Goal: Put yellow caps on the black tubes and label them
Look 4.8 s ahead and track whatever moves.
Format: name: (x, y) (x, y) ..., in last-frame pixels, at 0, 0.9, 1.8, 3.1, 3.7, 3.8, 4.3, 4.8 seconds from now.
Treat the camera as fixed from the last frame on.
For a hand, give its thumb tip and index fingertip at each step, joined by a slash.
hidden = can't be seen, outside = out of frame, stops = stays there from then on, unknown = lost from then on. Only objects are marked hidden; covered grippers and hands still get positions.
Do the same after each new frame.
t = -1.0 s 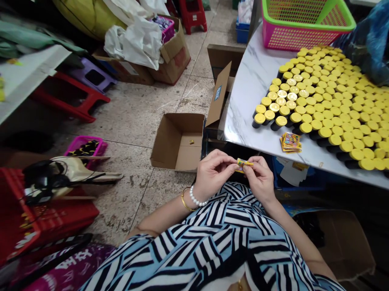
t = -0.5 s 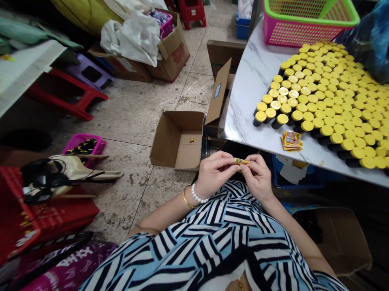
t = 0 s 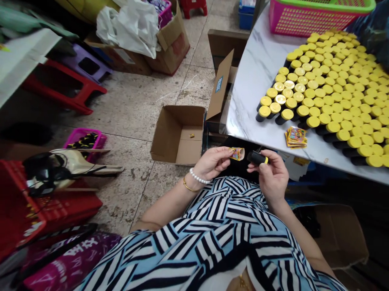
black tube with yellow cap: (258, 158) (249, 160) (244, 159) (236, 165) (244, 159) (238, 161) (191, 132) (199, 151)
yellow printed sleeve label: (238, 154) (242, 157) (242, 159) (236, 165) (244, 159) (237, 161) (191, 132) (199, 151)
left hand: (235, 152)/(235, 153) (237, 155)/(236, 149) (248, 164)/(249, 156) (232, 154)/(242, 166) (239, 163)/(240, 158) (238, 165)/(238, 156) (199, 133)/(193, 129) (259, 150)/(262, 148)
right hand: (261, 163)/(263, 153) (251, 166)/(253, 154) (249, 166)/(251, 158) (238, 168)/(240, 149) (245, 160)/(240, 150) (241, 163)/(237, 150) (303, 134)/(305, 132) (302, 136)/(301, 135)

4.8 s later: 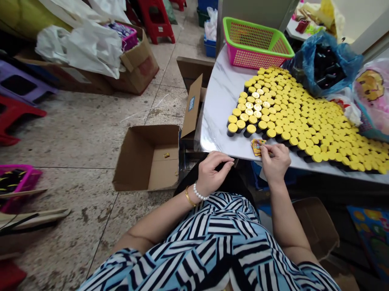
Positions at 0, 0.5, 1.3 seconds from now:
yellow printed sleeve label: (258, 146) (226, 160) (221, 169)
left hand: (231, 164)/(234, 162) (225, 165)/(222, 157) (218, 169)/(216, 170)
right hand: (265, 148)/(264, 146) (237, 168)/(239, 156) (223, 169)/(220, 169)

